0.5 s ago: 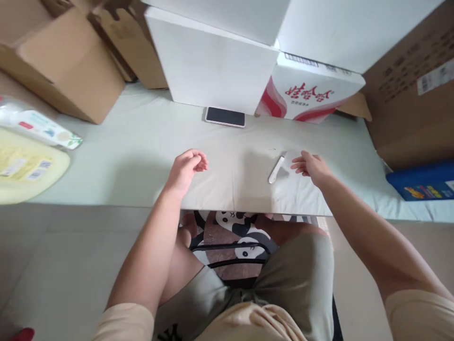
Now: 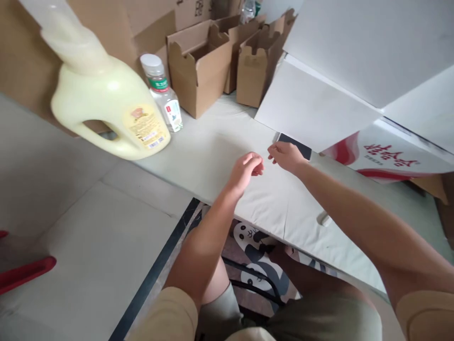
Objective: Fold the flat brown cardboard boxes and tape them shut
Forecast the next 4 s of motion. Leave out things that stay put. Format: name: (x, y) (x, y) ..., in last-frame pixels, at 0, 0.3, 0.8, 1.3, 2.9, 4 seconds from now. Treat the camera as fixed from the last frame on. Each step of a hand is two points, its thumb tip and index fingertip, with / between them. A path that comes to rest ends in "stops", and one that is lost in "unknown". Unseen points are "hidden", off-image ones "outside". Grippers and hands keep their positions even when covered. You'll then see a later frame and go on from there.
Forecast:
brown cardboard box: (200, 68) (200, 68) (220, 88) (327, 211) (301, 180) (308, 203)
left hand: (262, 158)/(261, 164) (258, 157)/(258, 163) (243, 149)/(243, 155) (290, 178)/(299, 171) (269, 167)/(275, 165) (314, 192)/(313, 181)
right hand: (269, 153)/(267, 155) (218, 105)/(210, 80) (235, 90)/(246, 96) (386, 220)/(366, 221) (359, 219)/(363, 200) (357, 229)/(340, 218)

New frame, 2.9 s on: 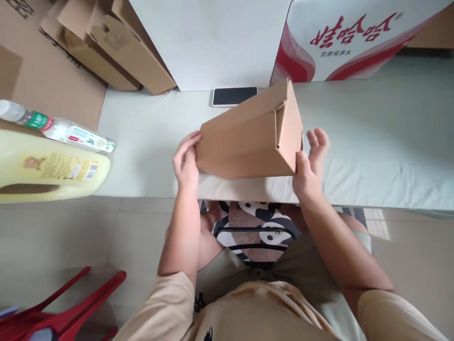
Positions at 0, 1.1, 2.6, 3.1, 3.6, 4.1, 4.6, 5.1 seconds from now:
brown cardboard box: (252, 134) (261, 157) (273, 157) (267, 149) (266, 149) (272, 152) stops
white utility knife: (295, 158) (295, 158) (371, 142) (294, 160) (291, 161) (324, 199) (360, 188) (389, 180)
left hand: (187, 147)/(200, 139) (230, 153)/(235, 137) (261, 188)/(277, 172) (262, 187)/(282, 169) (264, 188)/(281, 170) (264, 189)/(275, 173) stops
right hand: (297, 156)/(308, 128) (279, 174)/(263, 168) (319, 148)/(315, 137) (281, 159)/(274, 146) (281, 159)/(274, 149) (313, 187)/(296, 183) unknown

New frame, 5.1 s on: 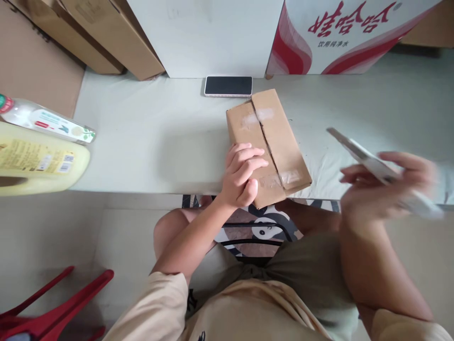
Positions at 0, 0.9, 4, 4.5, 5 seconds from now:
brown cardboard box: (268, 148) (246, 119) hidden hidden (413, 24)
white utility knife: (383, 172) (290, 143) stops
left hand: (254, 182)/(266, 166) (195, 141)/(208, 132) (213, 143)/(222, 148) (220, 143)/(228, 148) (181, 139)/(194, 144)
right hand: (366, 166)/(346, 150) (268, 173)/(270, 153) unknown

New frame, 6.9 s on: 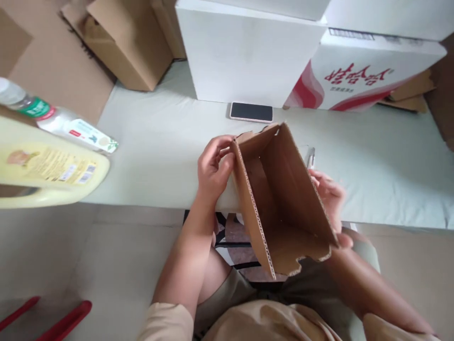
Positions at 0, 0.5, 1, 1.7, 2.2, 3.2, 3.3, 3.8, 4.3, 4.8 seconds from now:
brown cardboard box: (282, 199) (296, 190) (281, 164) (274, 167) (269, 138) (275, 158) (272, 161) (297, 169) (301, 170) (298, 170)
white utility knife: (311, 159) (311, 159) (311, 159) (311, 159) (311, 159) (311, 159) (311, 159) (325, 163) (387, 172) (335, 163)
left hand: (231, 152)/(236, 141) (260, 146)/(260, 138) (250, 137)/(237, 144) (248, 140)/(247, 140) (213, 133)/(219, 130) (264, 154)/(274, 137) (259, 154)/(266, 143) (283, 164)/(293, 153) (295, 168)/(287, 158) (288, 169)/(285, 158)

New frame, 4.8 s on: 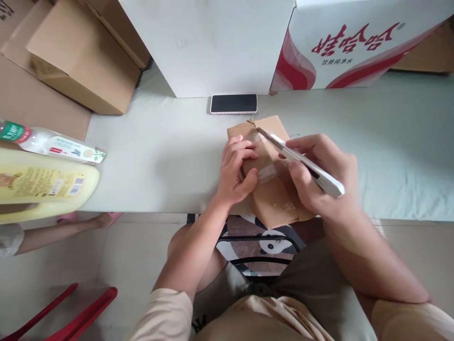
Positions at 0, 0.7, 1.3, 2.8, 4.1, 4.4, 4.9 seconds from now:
brown cardboard box: (270, 170) (270, 170) (274, 170) (258, 144) (273, 176) (277, 171) (282, 153)
white utility knife: (304, 164) (337, 221) (375, 276) (323, 170) stops
left hand: (256, 172)/(255, 159) (252, 169)/(255, 159) (253, 172)/(256, 159) (205, 149)/(220, 144) (235, 164)/(227, 161) (229, 161)/(226, 156) (232, 162)/(234, 146)
right hand: (288, 164)/(285, 156) (318, 208)/(308, 202) (353, 256)/(334, 245) (292, 198)/(287, 166) (352, 161)/(342, 178) (367, 152)/(348, 161) (332, 157)/(310, 157)

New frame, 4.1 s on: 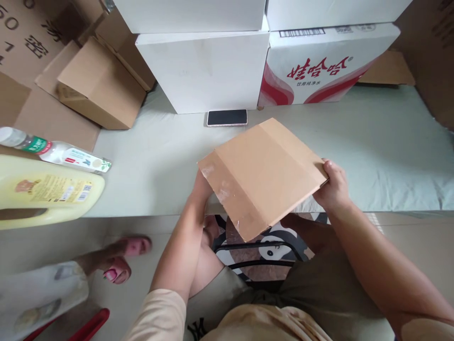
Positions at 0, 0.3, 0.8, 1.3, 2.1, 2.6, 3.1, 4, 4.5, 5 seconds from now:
brown cardboard box: (262, 176) (265, 172) (268, 156) (274, 167) (328, 120) (376, 78) stops
brown cardboard box: (101, 85) (101, 85) (101, 85) (101, 85) (101, 85) (101, 85) (101, 85) (139, 105) (261, 160) (252, 166)
left hand: (229, 167)/(223, 165) (223, 164)/(221, 161) (226, 166)/(228, 152) (218, 174)/(226, 163) (233, 171)/(234, 166) (213, 174)/(219, 169) (169, 171)/(174, 170) (146, 170)/(141, 169) (186, 171)/(211, 157) (209, 158)/(204, 141)
right hand: (324, 159)/(320, 174) (336, 151)/(325, 161) (310, 158)/(295, 159) (307, 167)/(300, 166) unknown

